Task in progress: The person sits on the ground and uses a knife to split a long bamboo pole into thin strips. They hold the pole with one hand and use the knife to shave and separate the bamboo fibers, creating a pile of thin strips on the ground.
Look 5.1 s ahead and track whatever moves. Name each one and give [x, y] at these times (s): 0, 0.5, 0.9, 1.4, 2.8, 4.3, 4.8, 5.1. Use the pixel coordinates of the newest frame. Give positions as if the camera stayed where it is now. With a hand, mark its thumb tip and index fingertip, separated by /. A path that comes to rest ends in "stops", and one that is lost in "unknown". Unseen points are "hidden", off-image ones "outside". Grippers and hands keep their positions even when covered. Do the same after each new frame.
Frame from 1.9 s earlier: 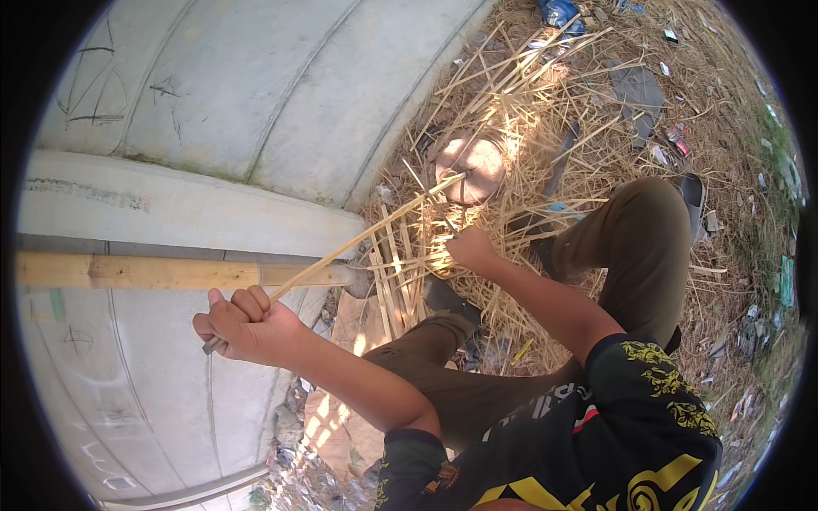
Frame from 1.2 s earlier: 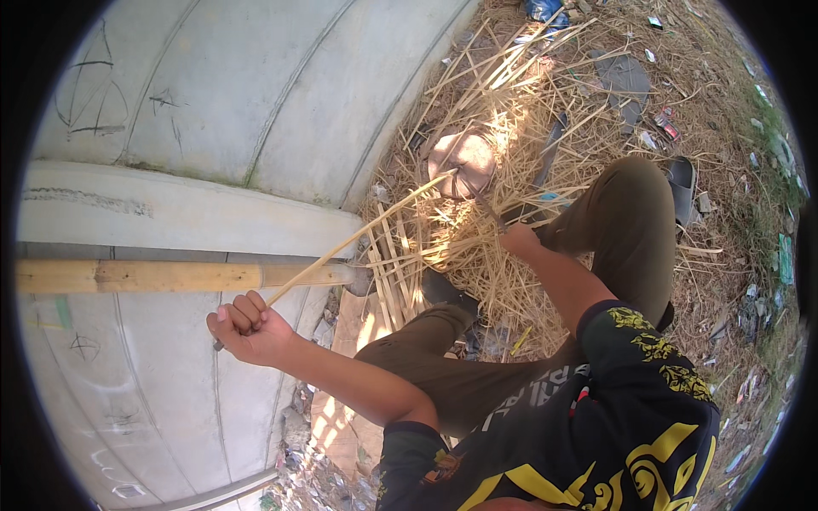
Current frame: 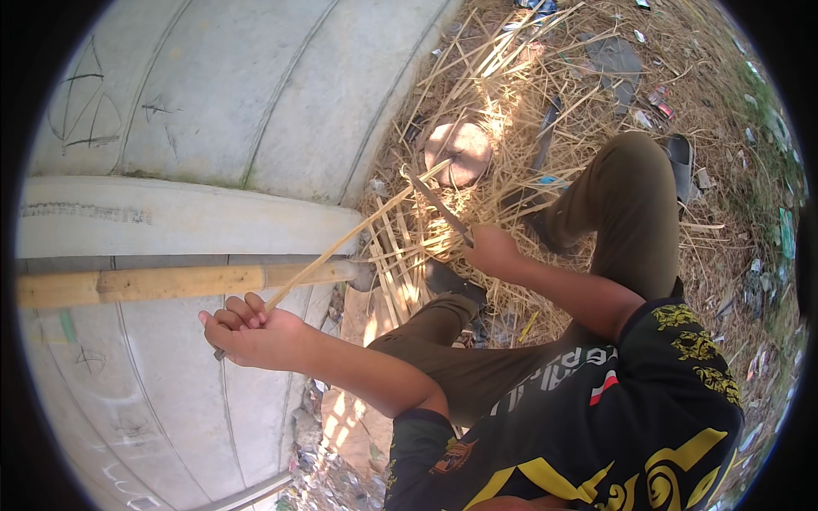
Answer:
long thin bamboo strip: [343, 240] [312, 249] [312, 262] [366, 282] [303, 282] [305, 295] [299, 279] [297, 271]
long steel knife (machete): [440, 208] [449, 213] [419, 186] [505, 169] [476, 160] [467, 164] [449, 111] [463, 182]
left hand: [201, 316]/[235, 338] [197, 407]/[231, 414] [197, 418]/[234, 426] [241, 502]/[272, 503] [208, 368]/[256, 369] [216, 394]/[274, 360] [210, 355]/[258, 336] [219, 279]/[254, 327]
right hand: [465, 246]/[477, 245] [462, 247]/[473, 247] [461, 235]/[469, 230] [513, 189]/[522, 196] [483, 199]/[492, 204] [478, 204]/[486, 209] [469, 185]/[477, 195] [486, 216]/[501, 221]

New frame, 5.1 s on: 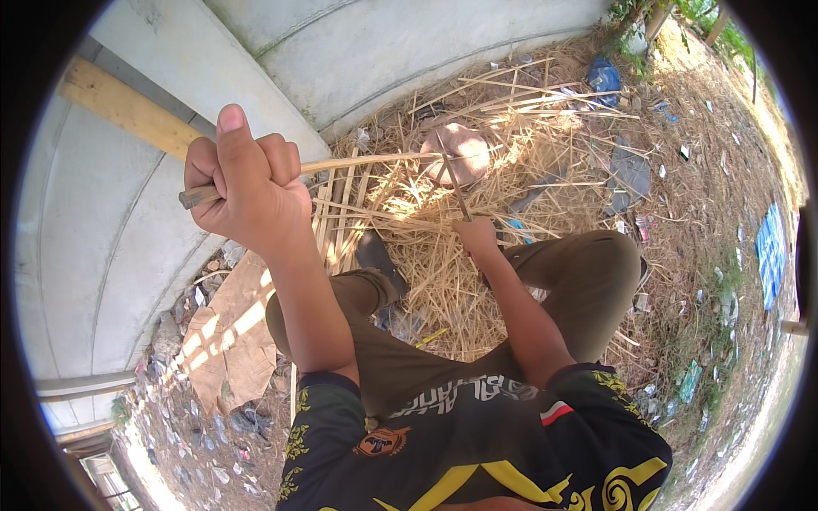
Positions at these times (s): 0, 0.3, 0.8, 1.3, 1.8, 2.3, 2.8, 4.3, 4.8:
long thin bamboo strip: [326, 164] [327, 162] [320, 160] [321, 163] [329, 158] [328, 159] [334, 162] [325, 166] [317, 187]
long steel knife (machete): [454, 183] [515, 148] [527, 164] [494, 145] [503, 156] [482, 158] [444, 184] [410, 170] [461, 195]
left hand: [231, 112]/[226, 198] [223, 120]/[211, 197] [192, 127]/[195, 195] [189, 135]/[193, 198] [191, 134]/[191, 195] [194, 135]/[193, 193] [199, 132]/[199, 195] [181, 145]/[182, 192] [106, 230]/[125, 253]
right hand: [455, 223]/[464, 234] [462, 194]/[468, 211] [453, 200]/[455, 205] [445, 202]/[452, 216] [444, 202]/[446, 213] [449, 209]/[449, 223] [436, 214]/[444, 223] [417, 214]/[424, 214] [471, 233]/[476, 239]

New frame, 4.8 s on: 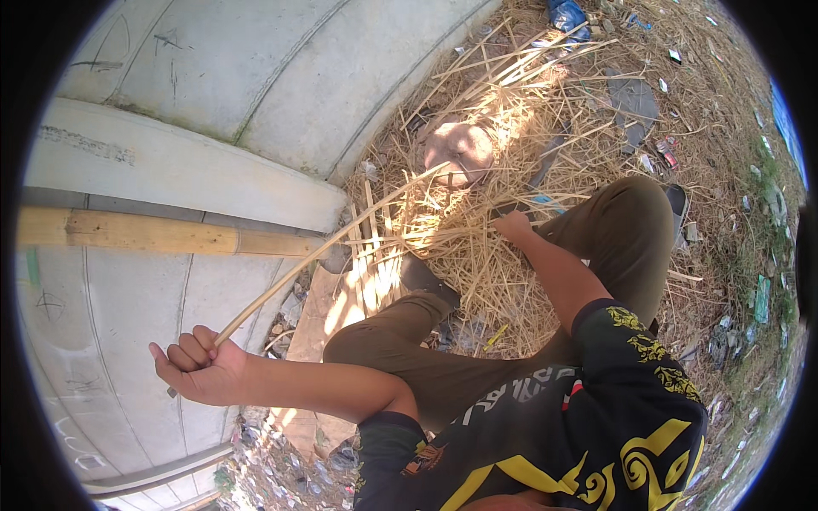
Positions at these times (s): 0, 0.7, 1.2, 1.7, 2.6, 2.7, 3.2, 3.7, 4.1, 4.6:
long thin bamboo strip: [317, 253] [336, 232] [349, 221] [362, 234] [354, 256] [371, 270] [370, 267] [415, 193] [394, 180] [404, 188]
long steel knife (machete): [477, 190] [474, 111] [448, 134] [405, 141] [439, 198] [425, 174] [434, 142] [532, 108] [529, 82] [607, 122]
left hand: [156, 351]/[178, 363] [205, 346]/[239, 316] [211, 312]/[235, 326] [278, 365]/[253, 338] [233, 396]/[286, 306] [280, 426]/[334, 313] [260, 315]/[308, 259] [213, 110]/[282, 101] [193, 112]/[257, 103] [213, 102]/[276, 99]
right hand: [499, 223]/[507, 227] [470, 202]/[480, 216] [474, 203]/[486, 214] [458, 219]/[466, 225] [456, 236]/[470, 242] [456, 235]/[470, 241] [463, 214]/[472, 227] [492, 195]/[499, 212] [482, 192]/[488, 212] [512, 189]/[509, 206]

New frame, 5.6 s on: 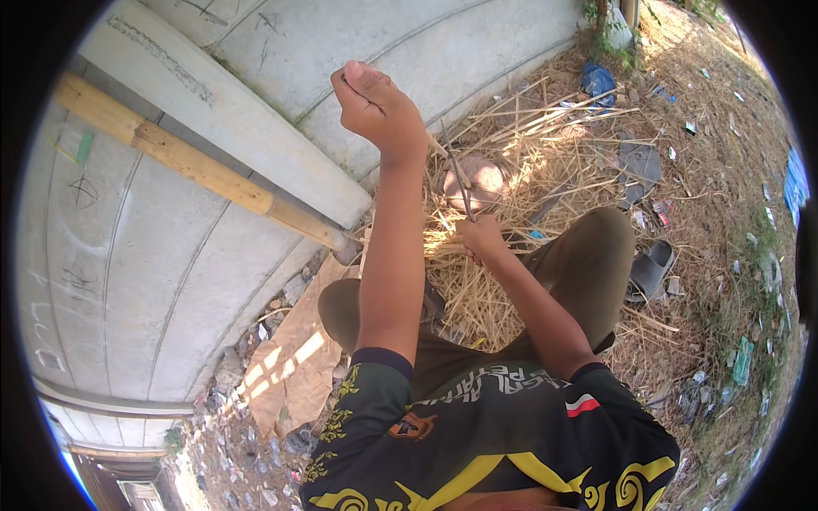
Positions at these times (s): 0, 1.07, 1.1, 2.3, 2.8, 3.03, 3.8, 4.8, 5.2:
long thin bamboo strip: [433, 144] [398, 145] [397, 151] [403, 173] [383, 183] [375, 188] [358, 202] stops
long steel knife (machete): [458, 174] [446, 191] [439, 190] [472, 219] [412, 196] [477, 221] [406, 196] [478, 161] [436, 156]
left hand: [352, 65]/[378, 75] [285, 111]/[319, 118] [278, 118]/[313, 125] [267, 169]/[303, 166] [251, 199]/[286, 189] [255, 216]/[286, 205] [217, 244]/[247, 229] [251, 202]/[263, 237] [228, 257]/[269, 237]
right hand: [464, 218]/[470, 229] [452, 228]/[459, 234] [448, 230]/[456, 234] [469, 245]/[477, 252] [447, 234]/[454, 234] [477, 244]/[485, 250] [433, 238]/[446, 237] [471, 202]/[473, 212] [448, 204]/[459, 210]

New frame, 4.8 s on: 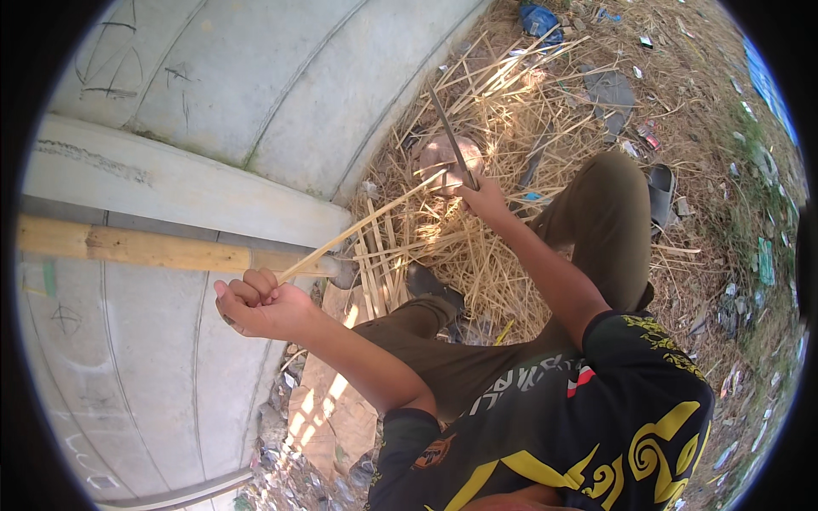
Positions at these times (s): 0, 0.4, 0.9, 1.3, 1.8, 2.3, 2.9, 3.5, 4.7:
long thin bamboo strip: [340, 238] [345, 238] [334, 237] [336, 230] [339, 230] [337, 235] [343, 227] [341, 189] [350, 187]
long steel knife (machete): [452, 138] [407, 148] [417, 163] [448, 201] [440, 201] [434, 202] [408, 211] [446, 137] [453, 191]
left hand: [218, 284]/[248, 316] [219, 359]/[255, 314] [207, 339]/[251, 312] [200, 321]/[247, 305] [199, 314]/[248, 314] [202, 314]/[250, 316] [211, 285]/[246, 299] [185, 230]/[225, 249] [221, 205]/[225, 255]
right hand: [459, 185]/[464, 195] [437, 196]/[449, 198] [442, 205]/[458, 209] [462, 226]/[472, 226] [460, 224]/[469, 224] [460, 232]/[469, 230] [440, 246]/[447, 241] [472, 186]/[483, 194] [472, 224]/[480, 228]

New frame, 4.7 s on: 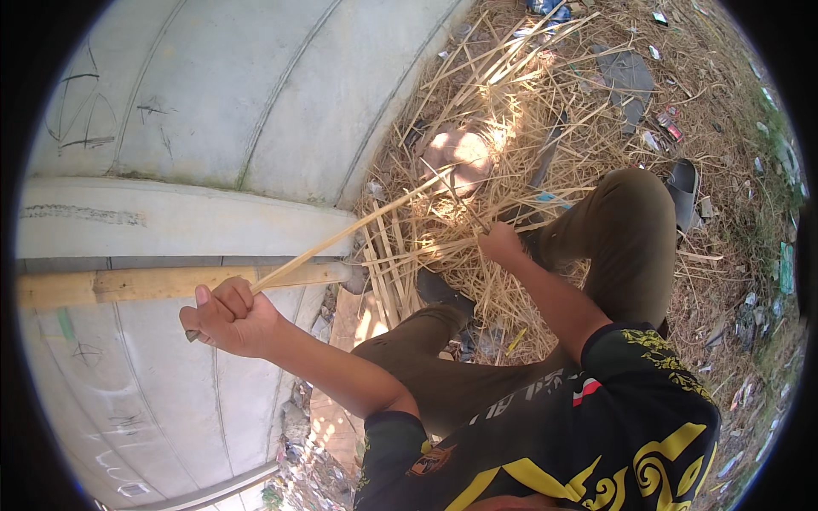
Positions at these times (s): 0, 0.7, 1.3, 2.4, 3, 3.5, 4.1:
long thin bamboo strip: [330, 240] [325, 252] [327, 259] [317, 310] [317, 323] [335, 340] [320, 309]
long steel knife (machete): [458, 198] [386, 206] [455, 211] [437, 202] [410, 191] [522, 138] [472, 143]
left hand: [200, 288]/[217, 330] [200, 303]/[218, 337] [205, 305]/[221, 338] [189, 424]/[212, 442] [205, 466]/[226, 471] [226, 501]/[238, 495] [251, 428]/[255, 405]
right hand: [480, 234]/[488, 236] [448, 229]/[454, 217] [471, 235]/[479, 233] [470, 237]/[478, 234] [463, 223]/[470, 217] [514, 179]/[516, 193] [484, 191]/[491, 200]

